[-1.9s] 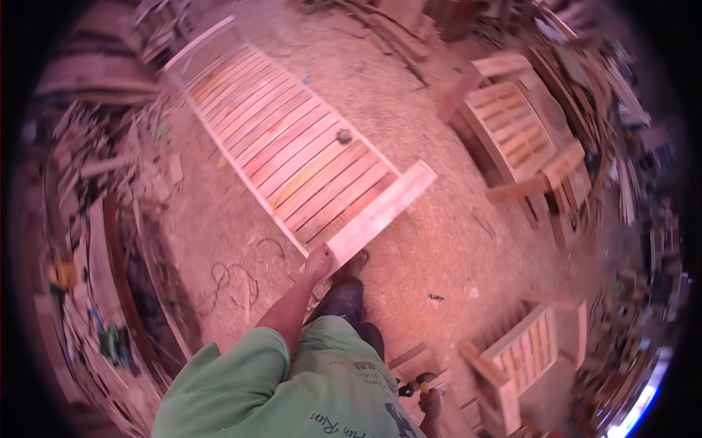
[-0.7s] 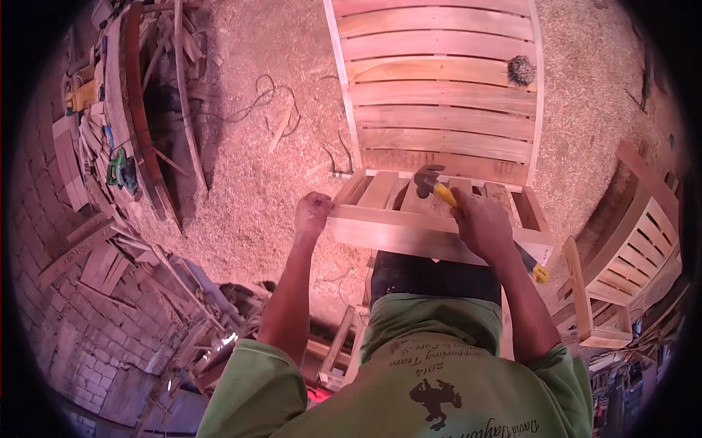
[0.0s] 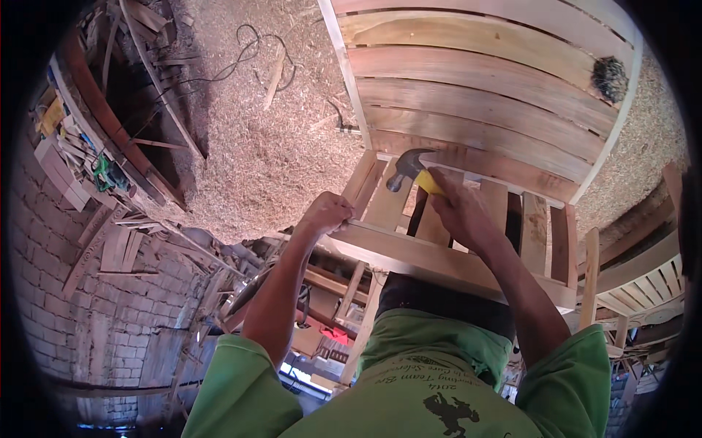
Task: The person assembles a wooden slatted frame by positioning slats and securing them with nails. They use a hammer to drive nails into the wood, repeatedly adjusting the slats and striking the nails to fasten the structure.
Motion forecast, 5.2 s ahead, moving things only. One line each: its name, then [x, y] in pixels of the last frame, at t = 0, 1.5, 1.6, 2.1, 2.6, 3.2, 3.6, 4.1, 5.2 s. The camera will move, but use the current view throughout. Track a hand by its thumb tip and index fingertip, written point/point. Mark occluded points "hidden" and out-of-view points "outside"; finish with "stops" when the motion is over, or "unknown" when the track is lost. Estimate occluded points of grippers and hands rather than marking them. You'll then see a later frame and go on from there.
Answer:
claw hammer with yellow and black handle: [430, 185] [400, 167] [392, 189] [397, 193] [396, 221] [410, 169] [404, 166] [403, 181] [394, 203]
left hand: [353, 209]/[353, 216] [358, 221]/[355, 228] [358, 222]/[355, 228] [341, 215]/[330, 211] [349, 220]/[349, 219] [352, 222]/[349, 223] [351, 220]/[344, 223] stops
right hand: [436, 197]/[433, 170] [398, 179]/[393, 168] [397, 186]/[389, 176] [404, 200]/[393, 180] [411, 236]/[399, 206] [411, 175]/[409, 163] [401, 180]/[399, 171] [404, 179]/[404, 171] [398, 200]/[398, 186]

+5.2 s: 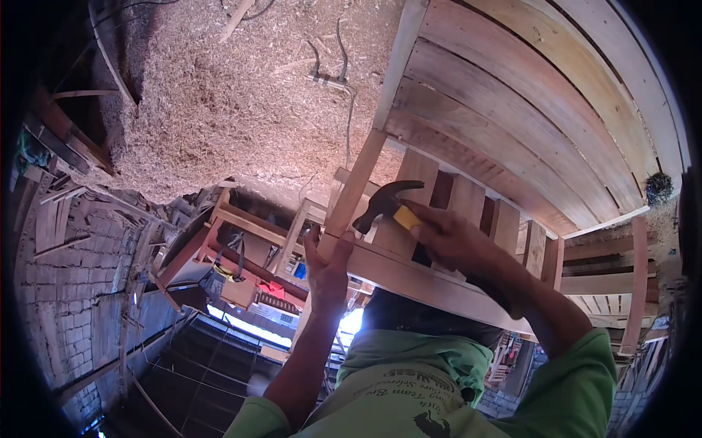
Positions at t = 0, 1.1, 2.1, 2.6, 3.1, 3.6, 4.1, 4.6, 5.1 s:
claw hammer with yellow and black handle: [409, 220] [414, 204] [426, 184] [408, 213] [579, 299] [560, 313] [563, 308] [465, 308] [459, 315]
left hand: [345, 234]/[323, 225] [303, 246]/[330, 223] [306, 244]/[330, 224] [306, 237]/[325, 214] [368, 230]/[355, 221] [352, 216]/[343, 213] [382, 231]/[378, 215] [467, 309]/[480, 290] [470, 308]/[482, 286]
right hand: [420, 221]/[412, 194] [423, 209]/[414, 187] [421, 213]/[417, 192] [411, 230]/[403, 198] [575, 300]/[588, 281] [559, 316]/[566, 304] [560, 314]/[568, 300] [468, 310]/[462, 305] [469, 303]/[461, 300]

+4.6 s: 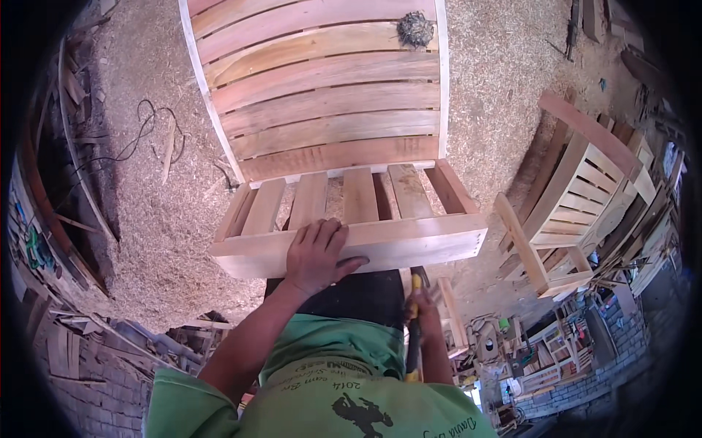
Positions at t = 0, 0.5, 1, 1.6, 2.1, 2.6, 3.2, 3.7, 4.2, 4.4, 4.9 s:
claw hammer with yellow and black handle: [416, 290] [398, 292] [388, 287] [394, 280] [382, 291] [363, 299] [372, 295] [468, 269] [481, 200] stops
left hand: [362, 262]/[345, 229] [364, 258]/[344, 225] [364, 256]/[343, 224] [396, 218]/[394, 192] [430, 232]/[415, 218] [432, 235]/[419, 225] [434, 235]/[422, 224] [420, 136]/[417, 134] [401, 32]/[388, 21] [402, 33]/[388, 29] [392, 27]/[391, 30]
right hand: [419, 290]/[412, 291] [398, 274]/[390, 277] [385, 267]/[382, 274] [391, 272]/[385, 270] [382, 291]/[375, 288] [359, 281]/[355, 286] [367, 278]/[368, 291] [459, 269]/[469, 264] [487, 207]/[484, 201] stops

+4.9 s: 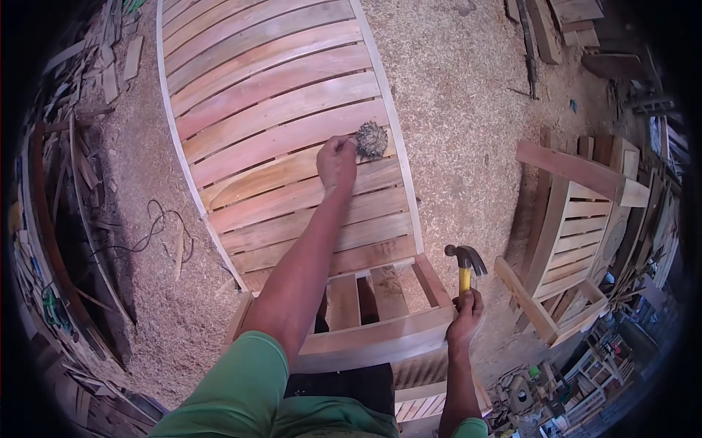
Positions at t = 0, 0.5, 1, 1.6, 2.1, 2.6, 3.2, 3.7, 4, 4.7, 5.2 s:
claw hammer with yellow and black handle: [465, 284] [468, 284] [451, 261] [320, 288] [306, 292] [303, 301] [303, 311] [353, 301] [380, 408] hidden hidden
small metal nail: [355, 142] hidden hidden [278, 337] [283, 346] [285, 344] [285, 345] hidden hidden hidden hidden
left hand: [353, 142]/[352, 144] [302, 174]/[299, 169] [220, 317]/[219, 315] [278, 338]/[279, 343] [282, 344]/[281, 351] [284, 345]/[280, 351] [284, 344]/[280, 350] [306, 361]/[280, 341] [313, 365]/[284, 339] [311, 353]/[284, 337] [310, 350]/[284, 337]
right hand: [470, 291]/[463, 289] [470, 295]/[462, 294] [447, 273]/[454, 253] [329, 295]/[330, 285] [314, 297]/[303, 282] [308, 308]/[301, 302] [308, 315]/[301, 309] [360, 316]/[351, 299] [387, 413]/[384, 403] [360, 362]/[357, 352] [366, 357]/[365, 344]

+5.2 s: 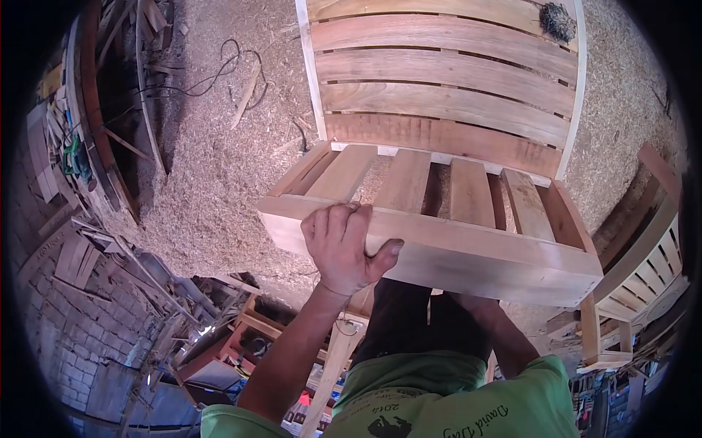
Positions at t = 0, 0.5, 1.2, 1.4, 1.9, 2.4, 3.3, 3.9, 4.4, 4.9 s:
claw hammer with yellow and black handle: hidden hidden hidden hidden hidden hidden [493, 358] [466, 115] [427, 160] [433, 138]
left hand: [403, 241]/[368, 208] [402, 239]/[369, 207] [452, 215]/[433, 192] [493, 203]/[460, 191] [482, 207]/[451, 202] [466, 190]/[445, 184] [465, 187]/[448, 187] [467, 195]/[456, 199] [465, 198]/[460, 195] [466, 203]/[461, 199]
right hand: [442, 281]/[446, 263] [435, 288]/[441, 267] [429, 282]/[431, 264] [430, 280]/[430, 265] [420, 278]/[417, 265] [422, 277]/[419, 262] [507, 377]/[496, 345] [476, 123]/[464, 112] [415, 153]/[404, 157] [418, 131]/[413, 136]

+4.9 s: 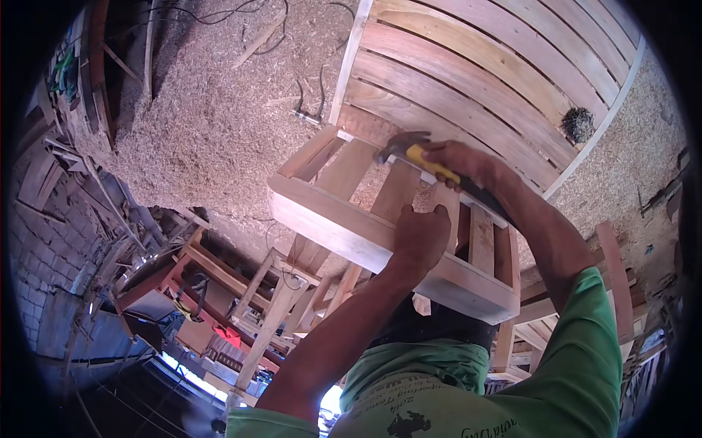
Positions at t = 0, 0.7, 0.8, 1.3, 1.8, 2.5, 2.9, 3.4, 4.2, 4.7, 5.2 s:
claw hammer with yellow and black handle: [431, 165] [433, 168] [438, 168] [467, 185] [438, 184] [397, 192] [408, 184] [437, 185] [438, 165] [439, 218] [447, 179]
left hand: [437, 226]/[434, 221] [436, 225]/[433, 221] [435, 224]/[432, 220] [353, 197]/[343, 196] [337, 204]/[331, 201] [338, 203]/[335, 203] [339, 202]/[335, 197] [479, 266]/[465, 243] [475, 254]/[467, 235] [474, 249]/[476, 228] [480, 245]/[479, 230]
right hand: [422, 157]/[414, 155] [425, 180]/[422, 164] [429, 180]/[426, 165] [464, 194]/[461, 175] [442, 195]/[437, 169] [401, 198]/[390, 180] [410, 197]/[400, 179] [444, 197]/[431, 177] [440, 178]/[430, 150] [450, 224]/[434, 190] [450, 204]/[439, 164]

